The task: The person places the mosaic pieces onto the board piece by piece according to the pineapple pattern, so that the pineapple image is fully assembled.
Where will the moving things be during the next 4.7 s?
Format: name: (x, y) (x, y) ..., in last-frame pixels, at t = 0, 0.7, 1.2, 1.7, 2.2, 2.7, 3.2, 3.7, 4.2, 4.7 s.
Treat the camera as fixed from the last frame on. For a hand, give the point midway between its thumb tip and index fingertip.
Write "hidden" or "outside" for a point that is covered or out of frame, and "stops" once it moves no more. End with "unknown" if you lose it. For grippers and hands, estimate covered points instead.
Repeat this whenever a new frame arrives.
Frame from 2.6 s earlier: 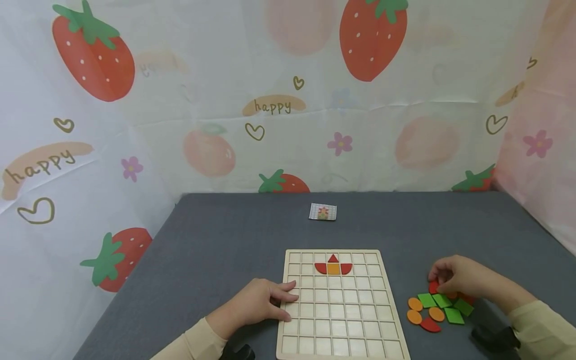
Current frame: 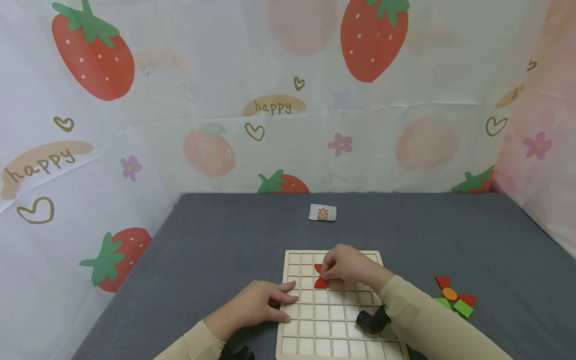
orange round mosaic piece: (415, 305) (415, 305) (415, 305) (415, 305) (415, 305) (375, 283) (341, 281) (334, 284) stops
right hand: (317, 272) (326, 264) (359, 257) (391, 286) (402, 298) (364, 273) (335, 270) (329, 274) (329, 273) (357, 266)

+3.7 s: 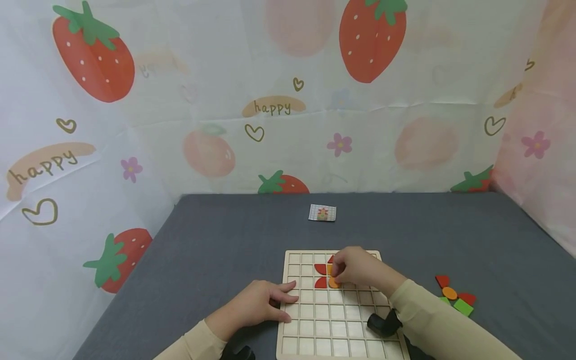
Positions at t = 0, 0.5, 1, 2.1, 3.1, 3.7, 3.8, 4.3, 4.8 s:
red quarter-circle mosaic piece: (443, 280) (443, 280) (443, 280) (443, 280) (441, 280) (440, 281) (431, 277) (371, 272) (352, 275)
right hand: (328, 273) (329, 273) (357, 266) (337, 289) (425, 271) (426, 275) (417, 272) (364, 267) (344, 269)

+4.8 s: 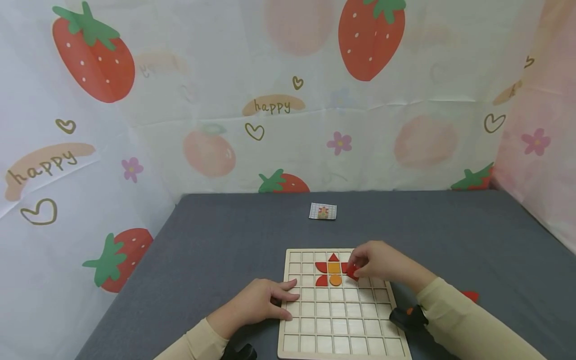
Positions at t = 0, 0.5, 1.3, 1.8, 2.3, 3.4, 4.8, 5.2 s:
orange round mosaic piece: (436, 312) (436, 312) (436, 312) (436, 312) (436, 312) (436, 313) (335, 290) (324, 293)
right hand: (345, 267) (340, 269) (343, 271) (369, 260) (404, 277) (428, 305) (327, 279) (319, 280)

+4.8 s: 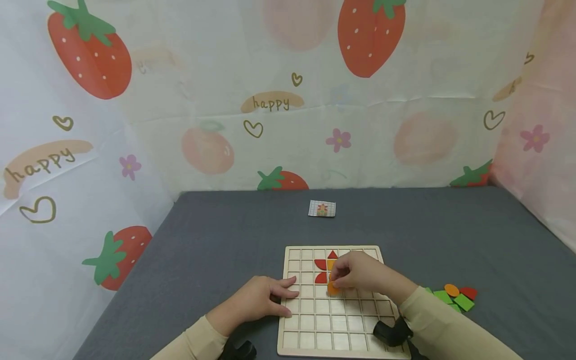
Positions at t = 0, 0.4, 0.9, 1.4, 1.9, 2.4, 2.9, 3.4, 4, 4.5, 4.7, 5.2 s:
orange round mosaic piece: (334, 288) (323, 290) stops
green square mosaic piece: (425, 294) (425, 294) (425, 294) (425, 294) (425, 294) (425, 294) (427, 294) (382, 282) (340, 287) (336, 291) stops
right hand: (327, 277) (319, 278) (316, 280) (315, 282) (348, 266) (398, 274) (414, 287) (370, 273) (335, 274) (332, 279) (334, 279) (344, 275)

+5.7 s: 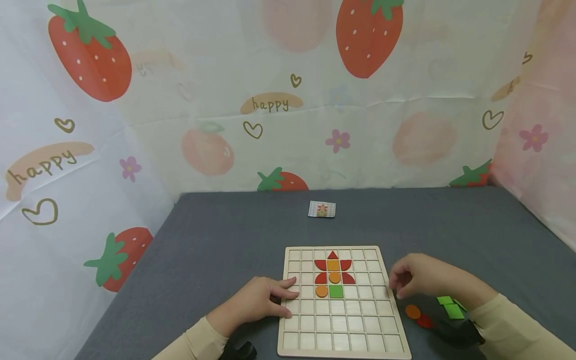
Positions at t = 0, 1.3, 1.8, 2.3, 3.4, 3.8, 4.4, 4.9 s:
orange round mosaic piece: (412, 311) (385, 294) (353, 291) stops
right hand: (383, 287) (374, 284) (346, 278) (343, 280) (392, 269) (425, 275) (434, 282) (434, 286)

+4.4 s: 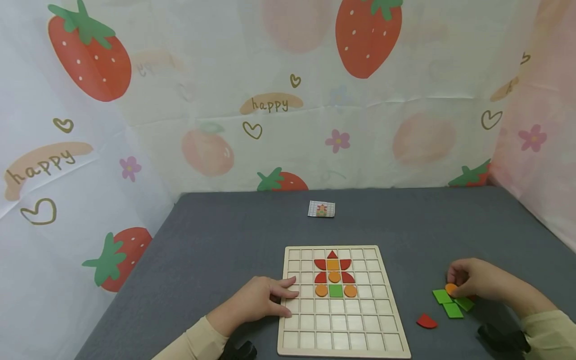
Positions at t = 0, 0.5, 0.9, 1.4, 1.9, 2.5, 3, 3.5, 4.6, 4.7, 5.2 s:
green square mosaic piece: (442, 296) (442, 296) (437, 296) (431, 288) (375, 278) (325, 301) stops
orange round mosaic piece: (451, 289) (453, 293) (449, 291) hidden hidden (443, 290) (443, 290) (443, 290) (440, 287) (440, 287) (409, 280)
right hand: (434, 282) (434, 286) (428, 288) (422, 282) (368, 269) (322, 289) (320, 294) (321, 293) (420, 275) (423, 279) (393, 275)

